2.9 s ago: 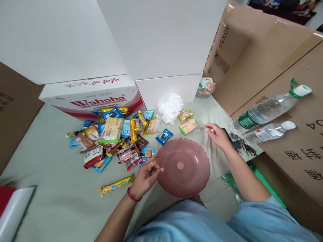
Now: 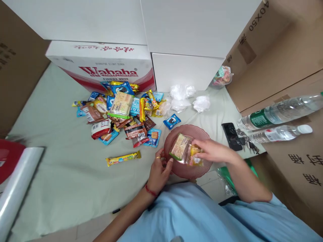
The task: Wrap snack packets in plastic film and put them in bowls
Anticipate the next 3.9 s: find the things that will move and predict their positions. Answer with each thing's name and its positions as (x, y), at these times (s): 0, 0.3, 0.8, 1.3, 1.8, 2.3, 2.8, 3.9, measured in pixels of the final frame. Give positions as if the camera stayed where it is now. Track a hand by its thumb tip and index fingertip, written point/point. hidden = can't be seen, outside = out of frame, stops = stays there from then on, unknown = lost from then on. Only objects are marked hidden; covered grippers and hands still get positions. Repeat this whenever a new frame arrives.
pink plastic bowl: (188, 151) (188, 152) (194, 151) (211, 117) (212, 103) stops
film-wrapped yellow snack packet: (195, 156) (213, 107) stops
clear plastic film sheet: (201, 104) (201, 104) (184, 98) (188, 97) (184, 97) (159, 111) (117, 172) (143, 170)
left hand: (172, 158)/(166, 150) (165, 159)/(159, 150) (182, 161)/(178, 149) (214, 123)/(202, 116) (193, 134)/(188, 136) (141, 177)/(144, 175) (126, 162)/(136, 162) (126, 158)/(131, 160)
right hand: (196, 156)/(191, 149) (203, 125)/(204, 119) (188, 97)/(189, 97) (189, 97)/(190, 95) (186, 101)/(186, 94) (165, 117)/(166, 118) (148, 170)/(150, 167) (163, 148)/(169, 151)

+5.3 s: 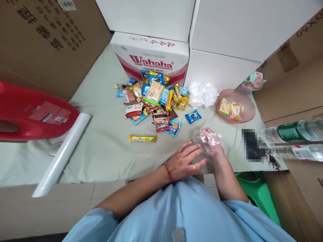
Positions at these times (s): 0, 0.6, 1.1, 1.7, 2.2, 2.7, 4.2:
clear plastic film sheet: (208, 142) (232, 136) (211, 137) (186, 147) (177, 146) (178, 149) (181, 155)
green-edged cracker packet: (154, 93) (154, 93) (154, 93) (154, 93) (154, 93) (154, 93) (167, 93)
left hand: (203, 173)/(205, 163) (205, 157)/(204, 152) (192, 142)/(190, 132) (170, 132)/(168, 134) (149, 130)/(153, 132) (151, 134)/(145, 129) (164, 152)/(165, 141)
right hand: (202, 130)/(204, 132) (231, 134)/(232, 135) (203, 141)/(204, 140) (167, 168)/(163, 165) (193, 156)/(188, 147) (208, 169)/(201, 164) (166, 106)/(163, 95)

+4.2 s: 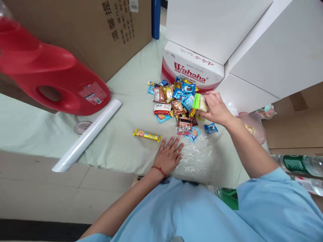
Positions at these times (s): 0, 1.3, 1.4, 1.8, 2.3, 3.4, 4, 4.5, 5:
clear plastic film sheet: (197, 158) (197, 158) (197, 158) (197, 158) (194, 157) (194, 145) (198, 151) (198, 152) (207, 152)
green-edged cracker packet: (201, 103) (190, 148) (191, 148) (196, 148) (198, 152) (201, 152) (196, 151) (195, 152) (203, 152)
left hand: (182, 155)/(184, 144) (182, 156)/(180, 142) (182, 157)/(179, 142) (177, 160)/(180, 147) (167, 174)/(171, 176) (195, 156)/(199, 150) (186, 154)/(190, 154) (182, 148)/(179, 146) (201, 162)/(203, 153)
right hand: (198, 114)/(198, 104) (194, 154)/(192, 143) (195, 155)/(193, 143) (201, 157)/(201, 144) (215, 181)/(209, 179) (201, 134)/(199, 131) (199, 157)/(191, 154) (198, 158)/(192, 155) (212, 166)/(206, 164)

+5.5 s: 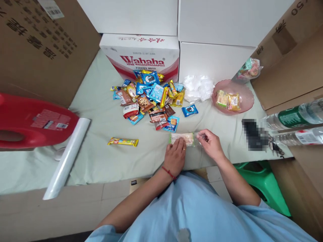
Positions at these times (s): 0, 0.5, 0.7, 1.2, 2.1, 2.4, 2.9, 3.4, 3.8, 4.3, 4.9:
clear plastic film sheet: (186, 139) (175, 137) (175, 138) (181, 144) (228, 89) stops
green-edged cracker packet: (182, 139) (175, 137) (175, 138) (181, 144) (228, 89) stops
clear plastic film sheet: hidden hidden hidden hidden hidden hidden (204, 90) (195, 123) (177, 141) (163, 156) (166, 166)
left hand: (182, 150)/(186, 141) (163, 162)/(172, 153) (150, 170)/(156, 170) (168, 151)/(169, 141) (169, 152)/(170, 147) (167, 152)/(170, 147) (166, 153)/(169, 148) (170, 149)/(172, 146) (171, 148)/(173, 147) (166, 161)/(164, 163) (150, 174)/(150, 173)
right hand: (197, 136)/(197, 136) (169, 148)/(171, 136) (175, 145)/(171, 135) (184, 140)/(179, 138) (233, 86)/(238, 84) unknown

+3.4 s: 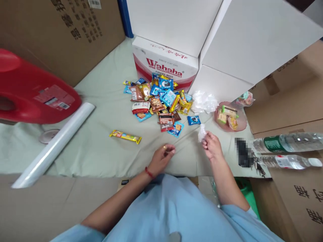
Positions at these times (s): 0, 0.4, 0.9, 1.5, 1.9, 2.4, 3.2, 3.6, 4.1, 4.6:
clear plastic film sheet: (202, 133) (182, 146) (168, 158) (170, 169) (178, 171) (171, 168) (165, 155) (163, 157) (166, 153) (167, 157)
left hand: (175, 152)/(176, 151) (177, 151)/(177, 152) (170, 164)/(166, 166) (153, 174)/(152, 174) (172, 179)/(173, 168) (164, 161)/(164, 164) (153, 154)/(151, 157) (148, 144)/(155, 148) (156, 147)/(157, 151) (148, 146)/(148, 149)
right hand: (203, 133)/(204, 134) (185, 144)/(187, 147) (171, 162)/(172, 158) (183, 163)/(184, 162) (185, 163)/(187, 162) (178, 166)/(180, 161) (174, 164)/(176, 164) (179, 166)/(176, 167) (185, 155)/(182, 154) (188, 147)/(188, 149)

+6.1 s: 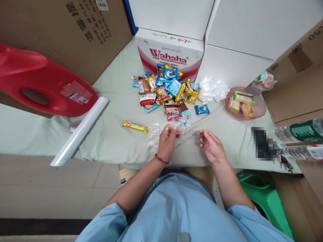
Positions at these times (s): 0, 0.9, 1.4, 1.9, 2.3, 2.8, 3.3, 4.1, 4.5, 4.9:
clear plastic film sheet: (169, 135) (171, 143) (168, 138) (174, 141) (176, 141) (175, 143) (180, 146) (177, 148) stops
dark brown snack packet: (173, 108) (173, 108) (173, 108) (173, 108) (173, 108) (173, 108) (173, 108) (181, 104) (175, 103) (178, 101)
left hand: (176, 126)/(177, 132) (158, 122)/(153, 125) (153, 120)/(149, 123) (157, 139)/(170, 124) (146, 155)/(157, 158) (158, 140)/(158, 139) (167, 143)/(168, 129) stops
right hand: (203, 132)/(200, 133) (202, 123)/(205, 124) (188, 135)/(191, 135) (191, 135)/(193, 135) (201, 134)/(202, 134) (196, 140)/(197, 133) (208, 134)/(208, 132) (178, 106)/(183, 106) (169, 116)/(174, 108) (177, 105)/(184, 100)

